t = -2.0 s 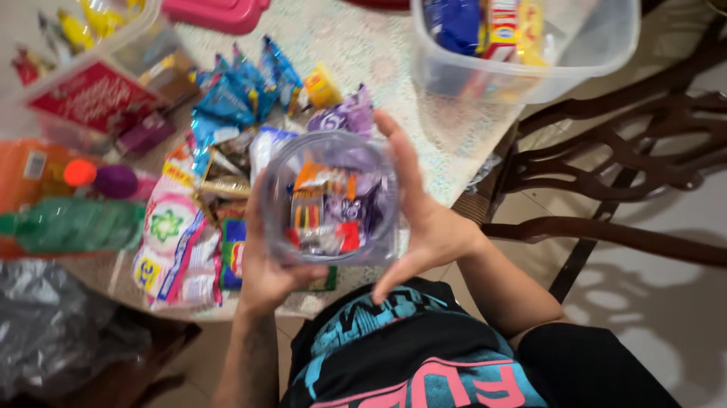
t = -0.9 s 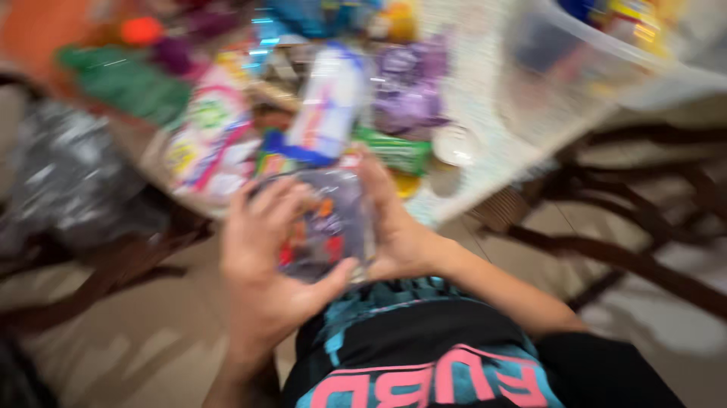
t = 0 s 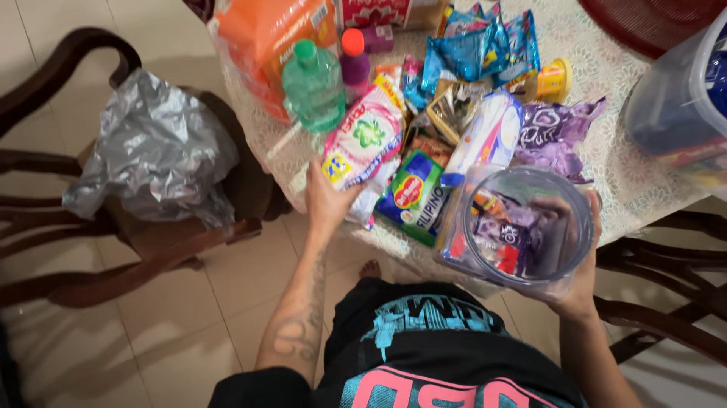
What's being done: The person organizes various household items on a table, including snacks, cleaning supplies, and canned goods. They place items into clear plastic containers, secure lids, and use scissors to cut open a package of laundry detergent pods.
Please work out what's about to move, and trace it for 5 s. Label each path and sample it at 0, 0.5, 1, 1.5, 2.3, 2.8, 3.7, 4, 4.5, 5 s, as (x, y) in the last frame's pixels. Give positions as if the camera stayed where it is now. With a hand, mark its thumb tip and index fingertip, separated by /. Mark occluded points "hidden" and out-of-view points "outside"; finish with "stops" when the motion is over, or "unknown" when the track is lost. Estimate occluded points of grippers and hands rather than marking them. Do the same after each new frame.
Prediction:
clear plastic candy jar: (517, 230) (519, 229) (581, 236) (620, 204) (422, 218) (395, 193) (606, 147) (640, 189) (675, 244) (705, 120)
round yellow jar lid: (575, 234) (575, 234) (575, 234) (575, 234) (575, 234) (562, 222) outside outside outside outside
clear rounded plastic tub: (684, 102) (684, 102) (684, 102) outside outside outside stops
pink and white Ariel detergent pack: (363, 138) (383, 131) stops
left hand: (363, 183)/(325, 155) (406, 221)/(360, 145) (555, 306)/(505, 156) (639, 272)/(554, 171) (466, 269)/(359, 298) (444, 264)/(333, 272) (591, 220)/(551, 111) (632, 244)/(603, 119) (688, 220)/(640, 146) (664, 188)/outside
right hand: (499, 272)/(553, 203) (511, 293)/(607, 194) (681, 318)/outside outside outside (543, 252)/(535, 233) outside (725, 145)/(724, 95) outside outside

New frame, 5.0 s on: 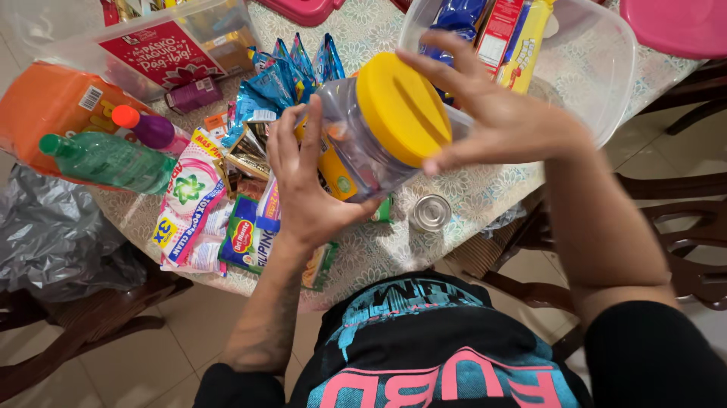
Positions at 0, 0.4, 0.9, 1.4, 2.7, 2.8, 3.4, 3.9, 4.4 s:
clear plastic candy jar: (358, 138) (352, 147) (368, 151) (372, 149) (574, 148) (591, 152) (627, 127) (632, 115) (662, 71)
round yellow jar lid: (403, 110) (412, 118) (428, 128) (423, 121) outside outside outside outside outside
left hand: (382, 194)/(316, 99) (386, 203)/(333, 104) (398, 206)/(349, 106) (398, 206)/(341, 102) (549, 216)/(560, 73) (560, 217)/(572, 69) (594, 198)/(613, 41) (597, 184)/(624, 34) (635, 157)/outside
right hand: (425, 171)/(401, 60) (412, 172)/(404, 61) (410, 119)/(412, 67) (444, 121)/(454, 63) (640, 210)/(659, 62) (708, 233)/(672, 86) outside (715, 174)/(724, 39) (681, 148)/outside

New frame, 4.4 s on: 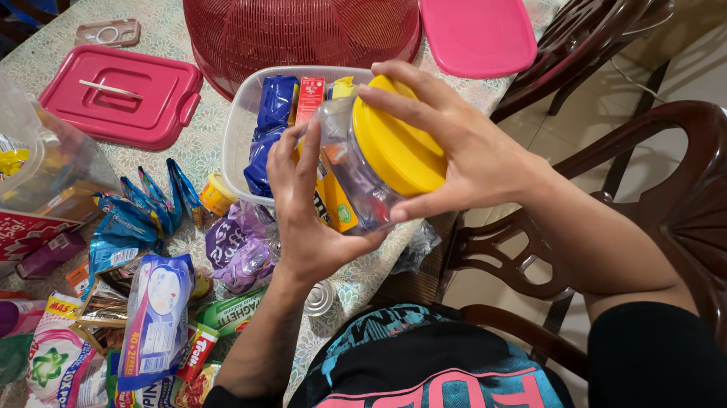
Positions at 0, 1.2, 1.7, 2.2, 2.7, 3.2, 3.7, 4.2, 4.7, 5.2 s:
clear plastic candy jar: (350, 168) (396, 151) (388, 168) (397, 164) (399, 161) (377, 88) (184, 140) (206, 153) stops
round yellow jar lid: (399, 134) (397, 117) (388, 136) (396, 133) (402, 132) (337, 62) (145, 121) (179, 133) (181, 119) (181, 119)
plain pink tub lid: (478, 31) (478, 31) (478, 31) (478, 31) (478, 31) (478, 31) (478, 21) (476, 25) (512, 12) (478, 43)
left hand: (389, 222)/(315, 123) (348, 184)/(330, 127) (340, 165)/(329, 132) (385, 148)/(368, 113) (427, 165)/(400, 108) (379, 77)/(329, 12) (203, 107)/(159, 86) (231, 117)/(191, 98) (199, 159)/(169, 143) (198, 218)/(163, 199)
right hand: (395, 219)/(366, 94) (418, 162)/(365, 108) (389, 182)/(355, 119) (412, 90)/(408, 62) (445, 89)/(445, 71) (471, 78)/(472, 80) (491, 69)/(479, 79) (497, 81)/(516, 89) (541, 35)/(578, 36) (555, 47)/(578, 8)

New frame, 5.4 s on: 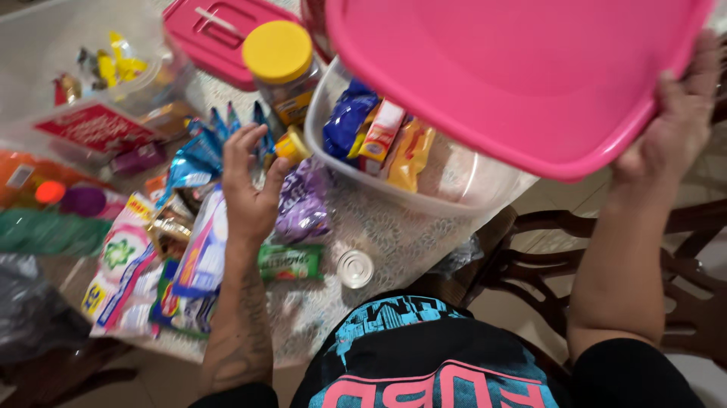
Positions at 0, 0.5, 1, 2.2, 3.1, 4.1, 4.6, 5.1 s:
plain pink tub lid: (517, 62) (196, 182) (209, 194) (378, 132) (163, 90) (160, 102) (149, 102) (143, 105)
long yellow snack packet: (410, 156) hidden hidden hidden (365, 153) (339, 203) stops
red pancake mix box: (381, 134) (381, 134) (381, 134) (381, 134) (381, 134) (381, 134) (397, 145) (400, 138)
dark blue snack packet: (348, 119) (348, 119) (348, 119) (348, 119) (348, 119) (348, 119) (348, 119) (339, 133)
left hand: (283, 161)/(260, 130) (144, 237)/(140, 207) (157, 229)/(146, 198) (299, 118)/(294, 83) (64, 182)/(27, 161) (67, 194)/(22, 162) (54, 197)/(14, 168) (49, 201)/(8, 172)
right hand: (663, 73)/(700, 30) (406, 114)/(406, 73) (394, 161)/(415, 115) (487, 149)/(506, 117) (389, 137)/(428, 104) (384, 121)/(411, 90) (414, 166)/(434, 123) (325, 137)/(334, 95)

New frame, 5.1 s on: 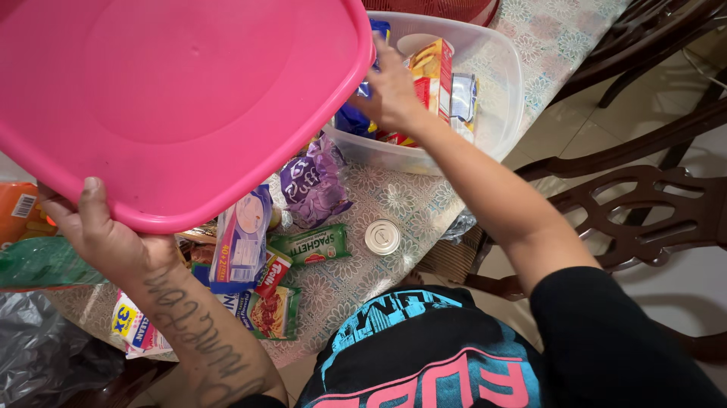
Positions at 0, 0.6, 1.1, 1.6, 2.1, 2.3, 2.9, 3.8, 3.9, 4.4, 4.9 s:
plain pink tub lid: (187, 68) (291, 56) (418, 82) (423, 76) (431, 74) (436, 74) (428, 69) (411, 65) stops
dark blue snack packet: (361, 96) (390, 141) hidden hidden hidden hidden hidden hidden hidden hidden hidden
left hand: (99, 184)/(48, 159) (175, 117)/(123, 81) (308, 78)/(300, 61) (327, 71)/(315, 48) (374, 72)/(363, 40) (375, 71)/(362, 40) (363, 70)/(353, 47) (298, 232)/(296, 211) (290, 239)/(286, 218) (283, 241)/(279, 220) (239, 180)/(236, 164)
right hand: (350, 100)/(354, 56) (435, 78)/(426, 57) (511, 100)/(535, 72) (509, 79)/(541, 38) (471, 61)/(492, 30) (472, 63)/(494, 31) (463, 108)/(486, 68) (397, 120)/(407, 92) (396, 122)/(407, 93) (318, 100)/(327, 52) (328, 132)/(320, 73)

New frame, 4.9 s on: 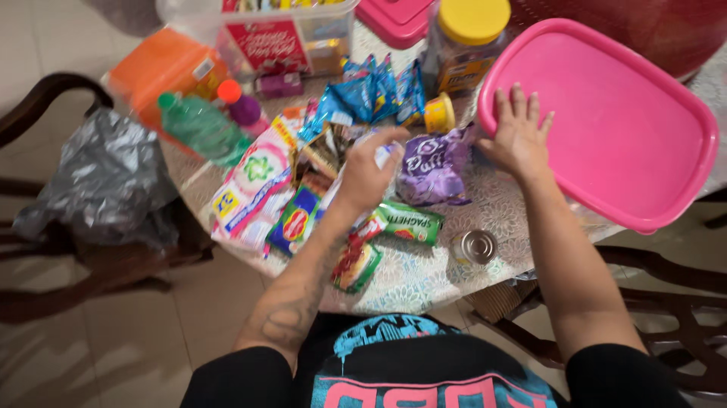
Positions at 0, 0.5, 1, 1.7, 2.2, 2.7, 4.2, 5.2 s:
plain pink tub lid: (598, 125) (595, 148) stops
pink lid with white handle: (395, 18) (395, 18) (395, 18) outside outside outside outside outside
left hand: (400, 150)/(404, 134) (419, 63)/(417, 41) (419, 58)/(417, 26) (417, 49)/(415, 45) outside outside outside outside
right hand: (477, 144)/(503, 88) (490, 158)/(515, 105) (483, 157)/(511, 106) (481, 156)/(507, 110) (475, 158)/(505, 115) (484, 132)/(526, 102) outside outside

